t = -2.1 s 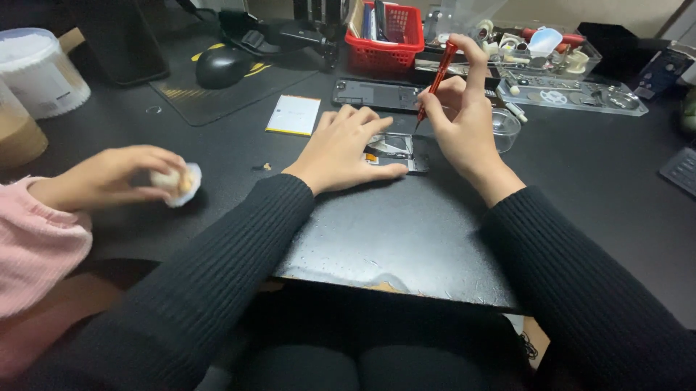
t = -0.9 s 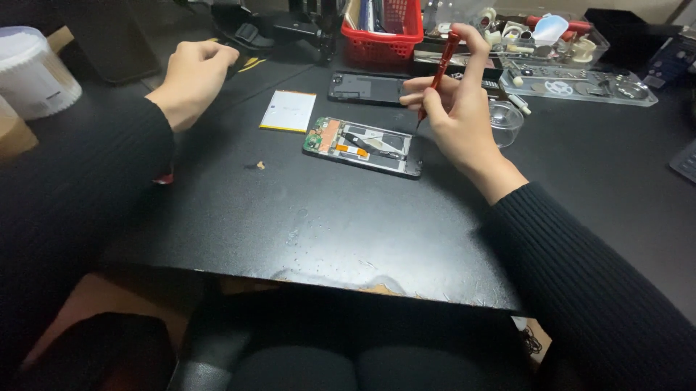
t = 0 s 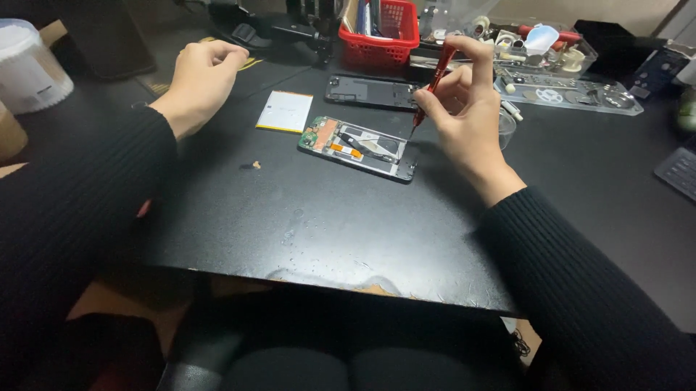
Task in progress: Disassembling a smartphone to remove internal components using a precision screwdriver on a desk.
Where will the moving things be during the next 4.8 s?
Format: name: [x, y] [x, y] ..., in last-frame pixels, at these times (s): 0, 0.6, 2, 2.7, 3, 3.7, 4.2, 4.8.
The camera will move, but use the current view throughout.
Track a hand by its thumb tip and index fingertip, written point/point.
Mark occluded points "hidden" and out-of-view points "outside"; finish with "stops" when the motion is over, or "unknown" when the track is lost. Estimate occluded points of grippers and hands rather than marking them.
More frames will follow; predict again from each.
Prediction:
red precision screwdriver: [433, 84] [436, 80] [435, 81] [542, 52] [537, 60] [538, 61] [438, 95] [421, 107]
left hand: [240, 51]/[247, 54] [244, 54]/[252, 56] [253, 77]/[269, 81] [284, 85]/[301, 89] [374, 229]/[401, 231] [394, 384]/[399, 383] outside/[396, 387] [279, 117]/[317, 122]
right hand: [417, 93]/[450, 42] [433, 88]/[448, 40] [429, 83]/[451, 36] [537, 40]/[536, 42] [538, 40]/[536, 43] [542, 45]/[540, 44] [431, 81]/[459, 61] [408, 103]/[437, 68]

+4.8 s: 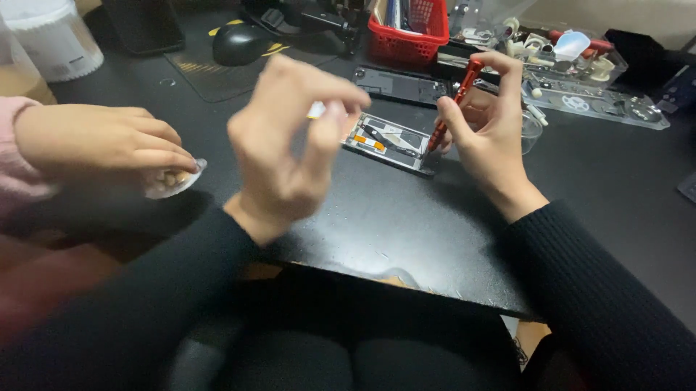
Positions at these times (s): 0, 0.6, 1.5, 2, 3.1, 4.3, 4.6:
red precision screwdriver: [454, 105] [453, 106] [454, 113] [446, 118] [450, 114] [458, 114] [458, 112]
left hand: [332, 102]/[363, 110] [288, 56]/[316, 65] [240, 7]/[240, 4] [235, 9]/[234, 5] [240, 22]/[234, 11] unknown
right hand: [440, 101]/[473, 68] [439, 101]/[471, 65] [437, 112]/[475, 77] [424, 131]/[464, 79] [433, 121]/[472, 74] [450, 114]/[479, 74] [454, 115]/[478, 77]

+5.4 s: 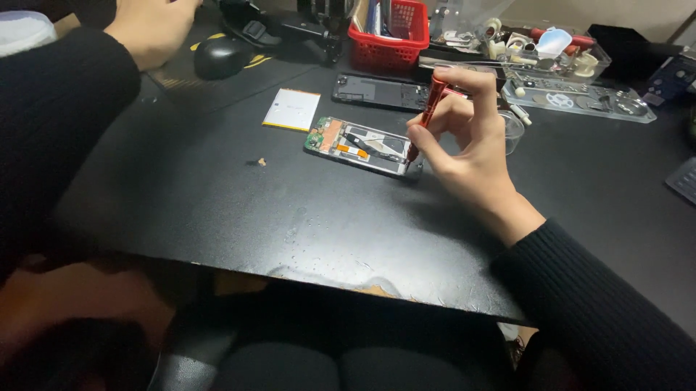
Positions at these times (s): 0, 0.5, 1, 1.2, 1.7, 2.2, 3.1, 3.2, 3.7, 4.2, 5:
red precision screwdriver: [424, 122] [429, 119] [424, 118] [422, 120] [427, 118] [428, 120] [429, 115] [429, 114] [429, 105] [438, 100] [433, 104]
right hand: [409, 128]/[439, 77] [422, 128]/[441, 82] [404, 133]/[436, 78] [407, 131]/[437, 77] [416, 131]/[443, 78] [407, 131]/[446, 77] [429, 124]/[442, 72] [415, 120]/[443, 72] [419, 116]/[447, 58] [433, 109]/[458, 50] [430, 112]/[448, 58]

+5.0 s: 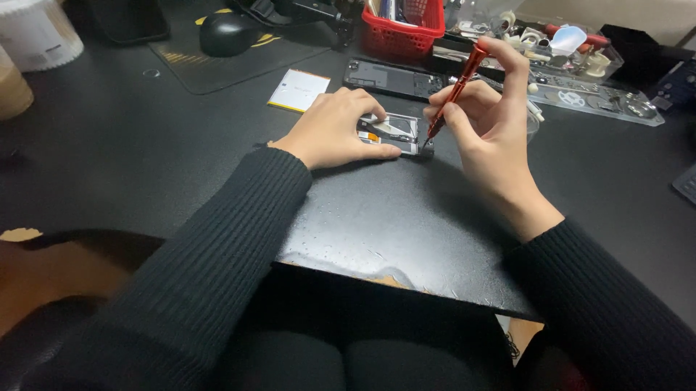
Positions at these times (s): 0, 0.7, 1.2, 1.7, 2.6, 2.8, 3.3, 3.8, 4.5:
red precision screwdriver: [455, 96] [451, 97] [455, 95] [523, 55] [573, 65] [573, 65] [583, 60] [535, 82] [497, 169]
right hand: [450, 104]/[475, 47] [432, 106]/[472, 54] [452, 101]/[479, 44] [509, 56]/[555, 11] [567, 55]/[579, 54] [569, 57]/[587, 46] [580, 56]/[608, 32] [518, 73]/[557, 42] [456, 163]/[455, 152]

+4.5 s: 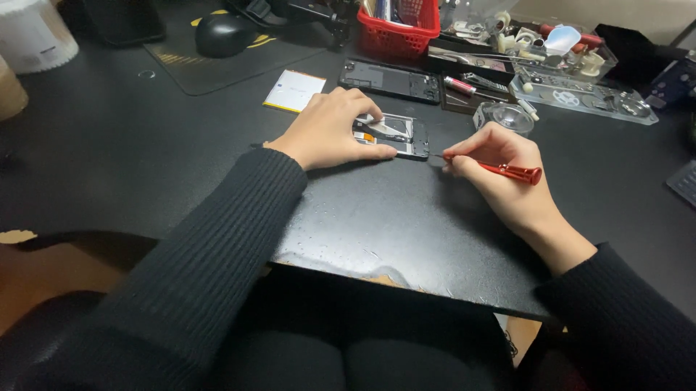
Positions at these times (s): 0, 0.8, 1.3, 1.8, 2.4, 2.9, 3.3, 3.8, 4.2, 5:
red precision screwdriver: [492, 168] [467, 189] [464, 188] [493, 155] [511, 150] [520, 147] [518, 148] [504, 134] [474, 87] [499, 72]
small black plastic speaker cover: [421, 140] [421, 140] [421, 139] [432, 121] [422, 109] [422, 101] [421, 94] [421, 86] stops
left hand: [398, 156]/[378, 117] [397, 156]/[380, 120] [399, 157]/[380, 121] [400, 150]/[385, 113] [416, 110]/[425, 102] [402, 72]/[379, 44] [403, 84]/[380, 54] [412, 142]/[402, 92] [383, 153]/[391, 96] [399, 163]/[408, 84]
right hand: [451, 162]/[450, 152] [443, 179]/[441, 169] [435, 177]/[419, 149] [464, 145]/[443, 121] [478, 134]/[465, 95] [489, 126]/[472, 106] [485, 127]/[471, 112] [467, 118]/[477, 116] [451, 82]/[444, 73] [481, 78]/[540, 39]

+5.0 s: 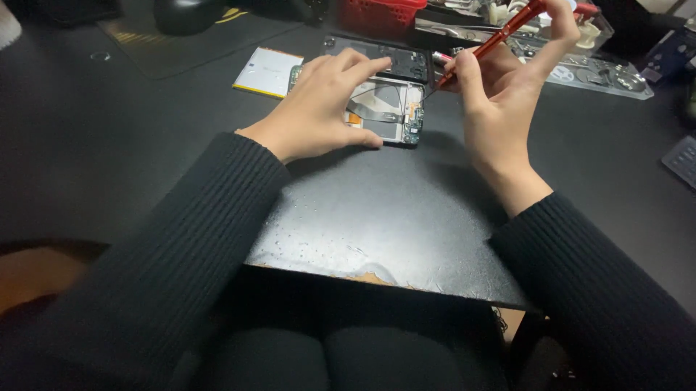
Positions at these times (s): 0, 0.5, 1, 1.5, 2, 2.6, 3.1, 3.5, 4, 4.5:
red precision screwdriver: [487, 46] [480, 52] [482, 53] [483, 54] [470, 63] [466, 71] [479, 60] stops
opened smartphone with exposed circuit boards: [359, 105] [360, 106] [359, 107] [359, 106] [358, 110] [359, 109] [359, 111] [358, 119] [352, 128] [348, 145]
left hand: [382, 149]/[388, 61] [383, 149]/[388, 67] [383, 149]/[386, 70] [383, 149]/[388, 71] [382, 146]/[385, 81] [382, 145]/[386, 81] [382, 149]/[390, 85] [390, 145]/[379, 90] [392, 131]/[361, 58] [354, 73]/[377, 49]
right hand: [467, 52]/[533, 6] [458, 57]/[521, 10] [467, 50]/[529, 9] [469, 48]/[536, 8] [457, 60]/[524, 7] [457, 67]/[554, 11] [469, 53]/[542, 11] [469, 56]/[529, 11] [464, 61]/[520, 19] [469, 58]/[532, 14]

